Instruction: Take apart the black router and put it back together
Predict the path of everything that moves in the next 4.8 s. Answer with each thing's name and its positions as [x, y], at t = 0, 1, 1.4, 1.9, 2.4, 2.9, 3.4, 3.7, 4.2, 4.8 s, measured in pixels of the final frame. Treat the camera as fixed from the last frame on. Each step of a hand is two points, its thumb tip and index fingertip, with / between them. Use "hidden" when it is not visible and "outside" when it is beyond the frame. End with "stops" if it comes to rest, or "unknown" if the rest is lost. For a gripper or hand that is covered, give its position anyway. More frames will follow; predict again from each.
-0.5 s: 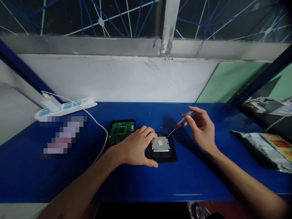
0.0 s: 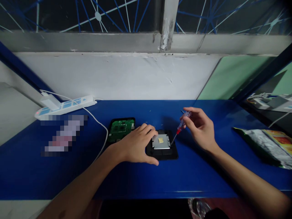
left hand: [159, 167]/[158, 138] [158, 167]/[158, 139] [165, 156]/[159, 138] [163, 143]/[156, 143] [158, 139]/[157, 141] [157, 138]/[158, 139] [157, 135]/[158, 137] [157, 133]/[158, 135] [154, 135]/[157, 132] [161, 167]/[159, 134]
right hand: [183, 117]/[184, 110] [182, 119]/[183, 111] [187, 116]/[187, 110] [185, 116]/[187, 112] [185, 117]/[187, 112] [185, 116]/[188, 112] [184, 118]/[188, 110] [183, 117]/[188, 110] [187, 118]/[192, 106] [179, 128]/[184, 113]

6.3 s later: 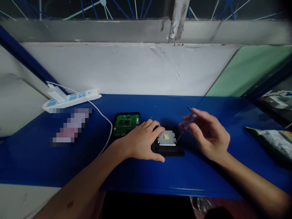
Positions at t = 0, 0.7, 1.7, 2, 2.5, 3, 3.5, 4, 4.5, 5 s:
right hand: [189, 127]/[193, 111] [189, 130]/[193, 116] [195, 126]/[193, 111] [189, 130]/[192, 117] [195, 126]/[193, 109] [195, 127]/[192, 111] [195, 129]/[192, 112] [187, 131]/[193, 116] [187, 131]/[191, 118] [197, 129]/[190, 113]

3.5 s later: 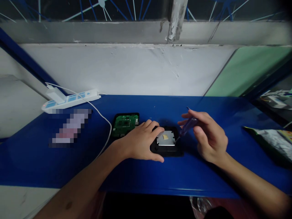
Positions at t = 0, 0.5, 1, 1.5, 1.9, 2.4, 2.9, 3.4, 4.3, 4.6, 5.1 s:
right hand: [194, 129]/[190, 112] [186, 131]/[191, 116] [186, 131]/[189, 118] [195, 129]/[189, 113] [188, 131]/[190, 117] [186, 132]/[189, 120] [194, 129]/[190, 114] [195, 129]/[190, 112] [194, 130]/[189, 115] [189, 130]/[191, 114] [186, 131]/[188, 117]

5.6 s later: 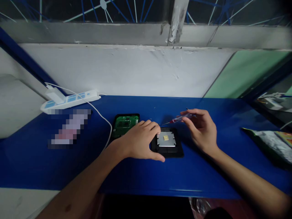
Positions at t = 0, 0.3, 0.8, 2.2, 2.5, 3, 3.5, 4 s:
screwdriver with clear purple and red handle: [179, 119] [175, 118] [179, 120] [175, 125] [175, 125] [175, 126] [175, 126] [170, 126]
right hand: [183, 120]/[187, 112] [181, 119]/[185, 113] [187, 114]/[191, 108] [182, 118]/[183, 113] [182, 118]/[184, 113] [182, 120]/[186, 114] [183, 121]/[186, 114] [175, 125]/[175, 114]

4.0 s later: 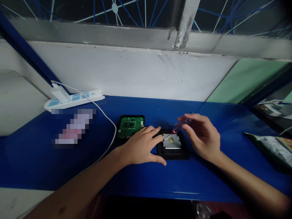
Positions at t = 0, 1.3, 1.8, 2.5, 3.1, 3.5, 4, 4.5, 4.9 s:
screwdriver with clear purple and red handle: [178, 128] [173, 128] stops
left hand: [167, 167]/[161, 142] [165, 164]/[162, 139] [164, 163]/[162, 140] [164, 166]/[164, 140] [164, 167]/[166, 137] stops
right hand: [182, 128]/[184, 116] [176, 128]/[175, 114] [177, 127]/[178, 110] [172, 129]/[174, 116] [178, 126]/[174, 110] [176, 129]/[173, 115] [174, 132]/[173, 117] [175, 129]/[175, 112] [178, 129]/[174, 113]

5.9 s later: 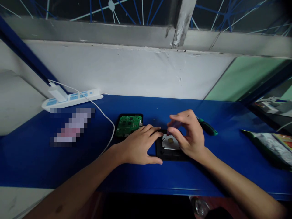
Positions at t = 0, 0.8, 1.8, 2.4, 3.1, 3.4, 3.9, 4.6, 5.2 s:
screwdriver with clear purple and red handle: [171, 128] [169, 127] [178, 119] [185, 114] stops
black router cover with metal plate: [171, 146] [171, 145] [172, 146] [173, 146] [200, 154] [213, 151] [211, 153] stops
black router base with green circuit board: [129, 125] [129, 125] [129, 125] [129, 125] [129, 125] [129, 125] [131, 125] [160, 142] [165, 139]
left hand: [163, 165]/[165, 136] [163, 165]/[165, 136] [162, 165]/[164, 137] [160, 164]/[163, 138] [183, 175]/[183, 145] [199, 172]/[195, 142] [138, 142]/[139, 112] [161, 163]/[161, 123] [163, 161]/[162, 123]
right hand: [171, 129]/[170, 115] [174, 127]/[169, 113] [181, 113]/[184, 99] [181, 107]/[181, 104] [209, 109]/[208, 104] [209, 109]/[208, 105] [209, 108]/[208, 105] [207, 110]/[206, 104] [181, 155]/[175, 130]

